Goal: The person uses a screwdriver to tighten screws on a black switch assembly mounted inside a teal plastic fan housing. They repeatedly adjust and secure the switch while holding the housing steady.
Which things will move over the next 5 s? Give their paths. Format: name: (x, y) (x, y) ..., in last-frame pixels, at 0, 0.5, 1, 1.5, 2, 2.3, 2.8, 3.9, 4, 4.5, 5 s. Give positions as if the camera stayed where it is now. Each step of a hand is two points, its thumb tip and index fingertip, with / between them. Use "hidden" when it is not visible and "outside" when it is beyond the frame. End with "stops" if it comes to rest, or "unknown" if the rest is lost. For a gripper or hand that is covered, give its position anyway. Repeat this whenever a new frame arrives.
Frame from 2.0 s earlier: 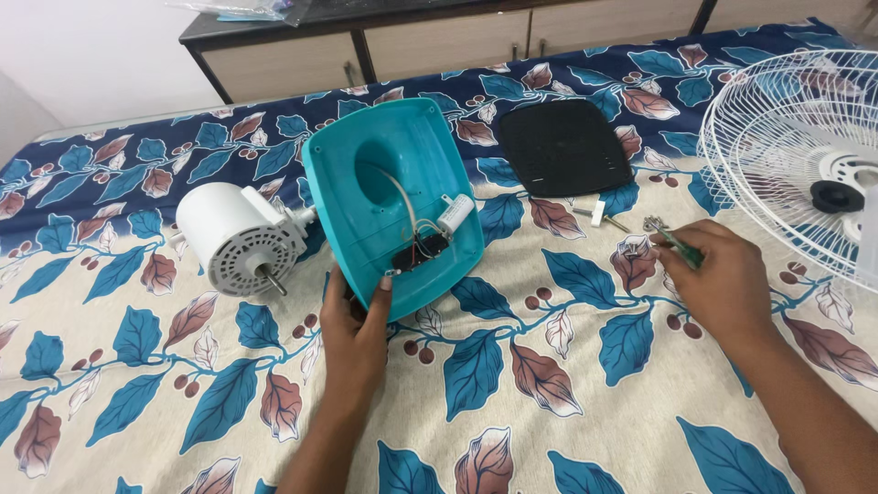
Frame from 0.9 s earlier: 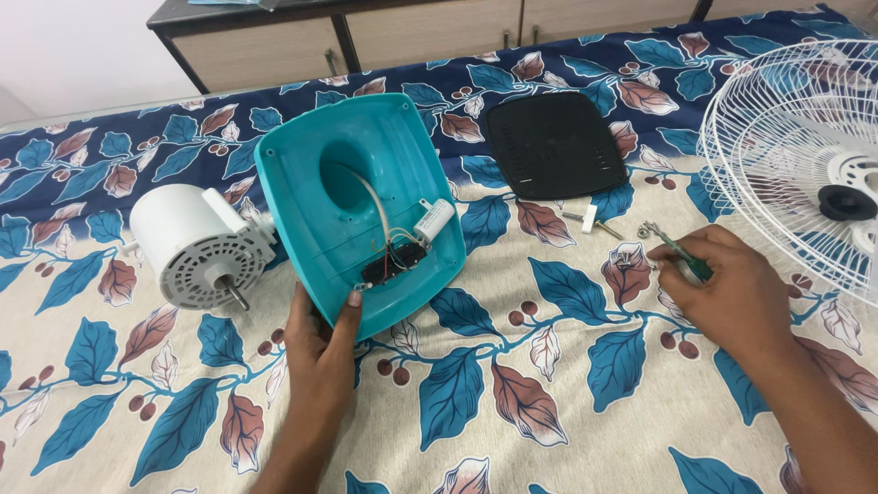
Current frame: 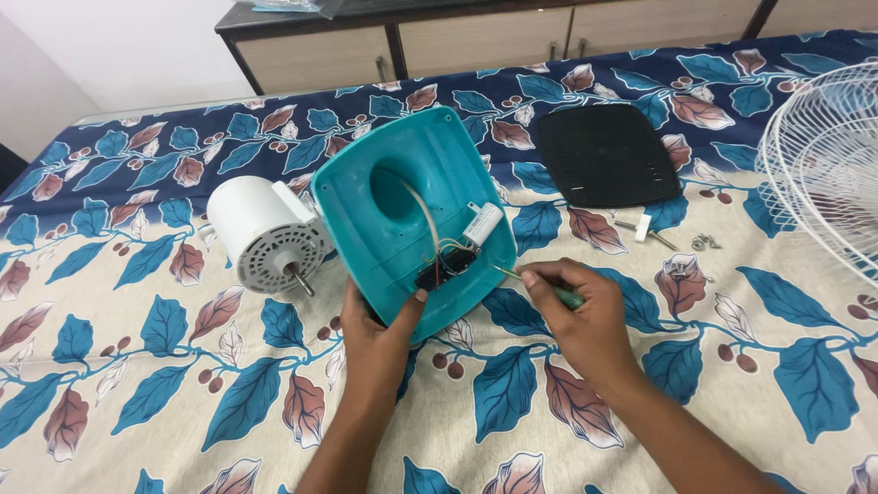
green-handled screwdriver: (546, 288) (541, 276) (532, 277) (526, 274) (544, 286) stops
black switch assembly: (444, 268) (447, 264) (445, 265) (447, 269) (447, 270) (446, 269) (448, 269) (476, 269) (479, 270) (483, 270) (469, 272)
white capacitor: (481, 224) (486, 222) (484, 225) (488, 229) (489, 229) (489, 229) (488, 229) (495, 235) (497, 236) stops
left hand: (420, 292)/(384, 256) (423, 290)/(404, 265) (419, 289)/(402, 268) (420, 288)/(406, 270) (420, 291)/(404, 266) (418, 292)/(399, 262) (419, 292)/(403, 265) (471, 289)/(473, 259) (469, 289)/(476, 261) (470, 293)/(484, 261) (489, 292)/(484, 255)

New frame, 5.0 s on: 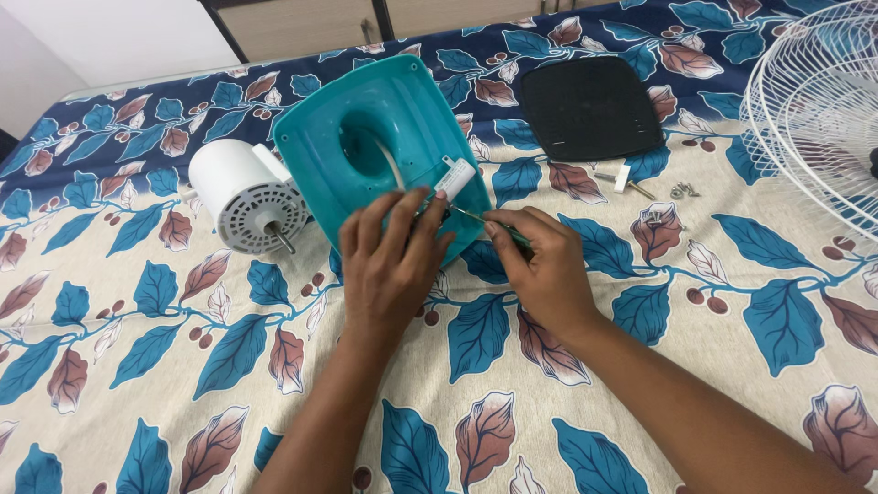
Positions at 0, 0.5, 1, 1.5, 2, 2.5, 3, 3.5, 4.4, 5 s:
left hand: (446, 235)/(435, 197) (338, 211)/(359, 216) (336, 213)/(359, 205) (338, 212)/(361, 213) (338, 213)/(360, 211) (340, 210)/(363, 219) (339, 212)/(361, 216) (338, 209)/(361, 219) (405, 240)/(328, 176) (398, 238)/(331, 179)

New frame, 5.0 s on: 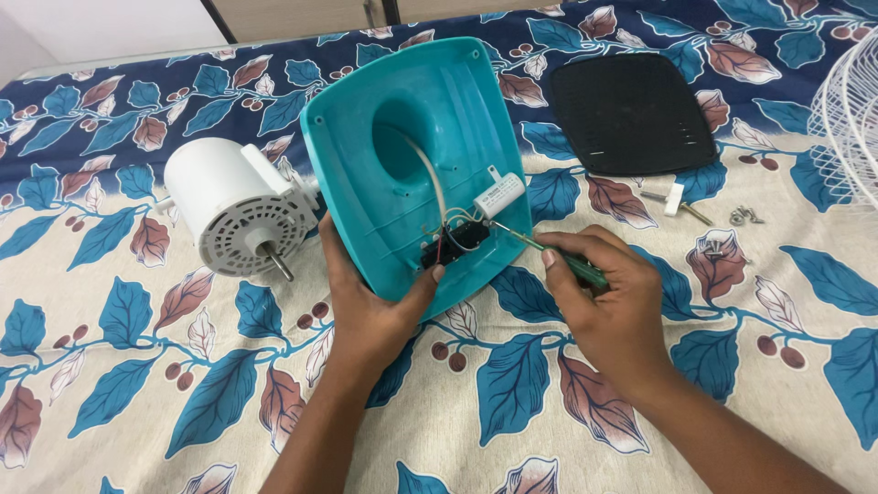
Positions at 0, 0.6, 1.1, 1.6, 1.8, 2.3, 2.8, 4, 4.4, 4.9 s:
green-handled screwdriver: (560, 257) (553, 257) (551, 256) (548, 253) (555, 258) (555, 257) (553, 258) (516, 239) (511, 235) (509, 231)
white capacitor: (499, 195) (496, 193) (497, 193) (497, 196) (497, 196) (497, 197) (497, 198) (485, 209) stops
left hand: (436, 274)/(357, 200) (436, 272)/(356, 199) (436, 273)/(356, 197) (435, 273)/(357, 199) (436, 271)/(355, 199) (435, 271)/(357, 198) (433, 271)/(355, 197) (418, 255)/(368, 203) stops
right hand: (545, 260)/(535, 241) (541, 264)/(530, 237) (545, 255)/(532, 242) (536, 259)/(529, 241) (540, 256)/(533, 240) (544, 253)/(533, 239) (540, 255)/(529, 238) (525, 244)/(528, 243) (523, 255)/(515, 234) (527, 245)/(510, 228)

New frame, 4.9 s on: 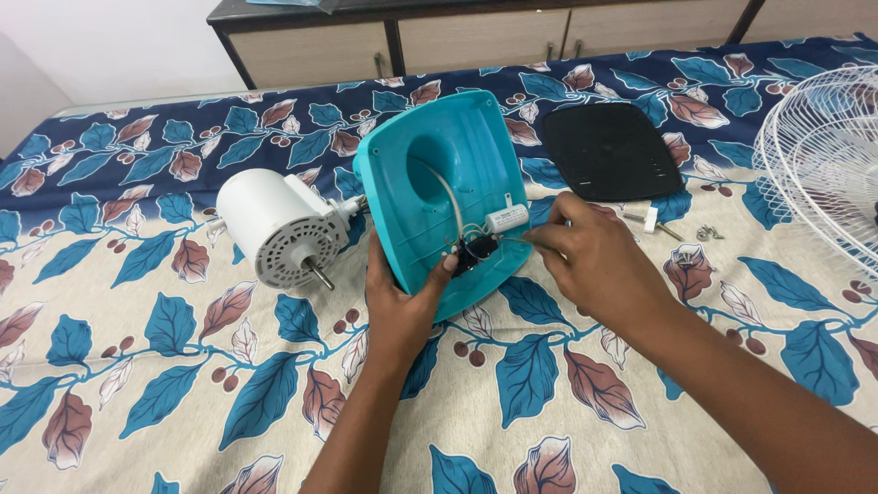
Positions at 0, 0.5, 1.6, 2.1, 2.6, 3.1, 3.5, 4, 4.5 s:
green-handled screwdriver: (524, 240) (524, 239) (521, 242) (523, 243) (523, 243) (522, 244) (520, 242) (537, 255) (524, 244)
right hand: (540, 251)/(525, 238) (535, 253)/(529, 241) (532, 260)/(529, 248) (541, 256)/(534, 246) (533, 253)/(533, 245) (530, 257)/(534, 243) (526, 251)/(531, 244) (519, 260)/(525, 241) (501, 239)/(508, 244)

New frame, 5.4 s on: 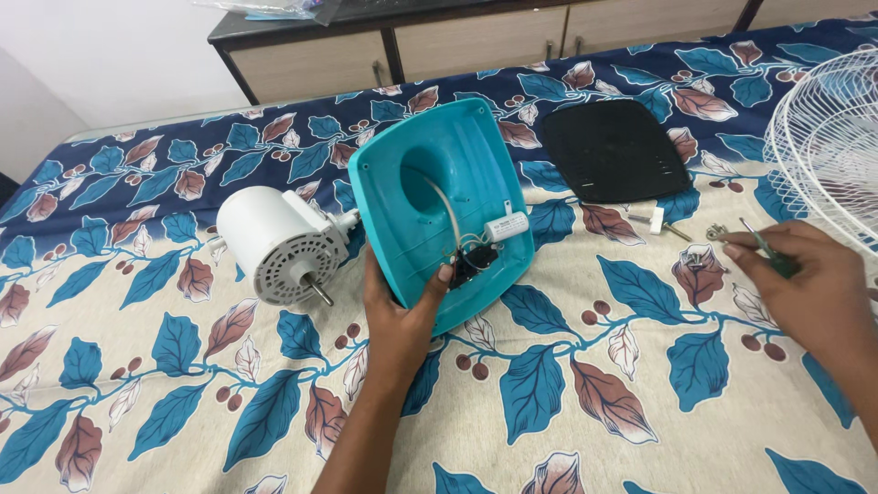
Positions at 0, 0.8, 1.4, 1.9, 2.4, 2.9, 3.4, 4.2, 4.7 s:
teal plastic fan housing: (440, 214) (442, 215) (443, 215) (438, 225) (437, 222) (450, 227) (443, 226) (481, 237) (481, 237)
green-handled screwdriver: (768, 250) (774, 261) (757, 283) (672, 293) (582, 305) (484, 317) (492, 309) (627, 240) (649, 305)
black switch assembly: (472, 265) (479, 263) (480, 265) (468, 276) (463, 280) (470, 285) (478, 283) (489, 314) (489, 314)
white capacitor: (506, 226) (516, 226) (517, 226) (511, 233) (518, 229) (519, 237) (522, 238) (526, 285) (526, 285)
left hand: (447, 268)/(401, 223) (452, 271)/(405, 228) (450, 270)/(405, 232) (392, 267)/(390, 236) (388, 267)/(391, 237) (396, 266)/(396, 242) (398, 264)/(397, 247) (424, 262)/(411, 224) (313, 273)/(340, 232)
right hand: (731, 258)/(734, 242) (754, 272)/(733, 256) (725, 293)/(730, 273) (504, 313)/(493, 275) (493, 293)/(481, 267) (491, 299)/(482, 275) (500, 294)/(495, 273) (642, 187)/(569, 198) (685, 241)/(605, 224)

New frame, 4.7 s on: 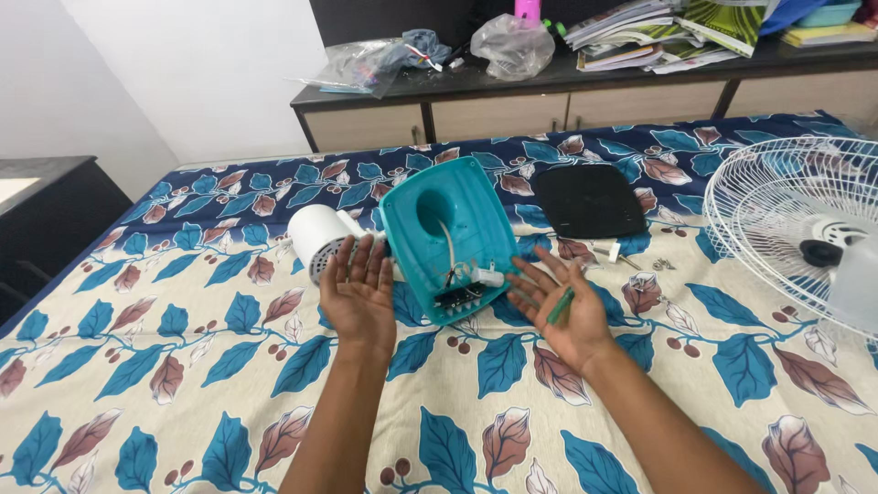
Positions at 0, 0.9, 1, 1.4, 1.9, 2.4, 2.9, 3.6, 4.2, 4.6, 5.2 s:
teal plastic fan housing: (449, 239) (436, 244) (433, 241) (435, 239) (434, 237) (435, 231) (434, 231) (440, 226) (433, 230) (421, 229) (419, 232)
green-handled screwdriver: (565, 299) (528, 304) (527, 303) (530, 303) (531, 299) (523, 291) (510, 289) (491, 287) (483, 287) (490, 291) (466, 248)
black switch assembly: (460, 296) (460, 296) (460, 296) (448, 297) (449, 296) (445, 292) (442, 291) (456, 277) (449, 289) (435, 292) (447, 276)
white capacitor: (487, 277) (487, 277) (487, 277) (474, 278) (473, 276) (474, 275) hidden hidden (467, 278) (473, 277) (441, 235)
left hand: (329, 256)/(350, 234) (402, 291)/(390, 268) (414, 292)/(389, 269) (419, 292)/(396, 267) (425, 294)/(399, 266) (436, 301)/(405, 256) (442, 306)/(421, 272) (433, 297)/(407, 265) (433, 294)/(413, 272) (402, 282)/(401, 279) (423, 296)/(411, 283)
right hand: (585, 251)/(539, 241) (520, 270)/(500, 307) (518, 274)/(496, 308) (523, 269)/(494, 303) (528, 263)/(495, 297) (495, 289)/(488, 284) (457, 302)/(460, 276) (469, 287)/(472, 262) (471, 298)/(473, 261) (474, 292)/(469, 263) (449, 249)/(456, 231)

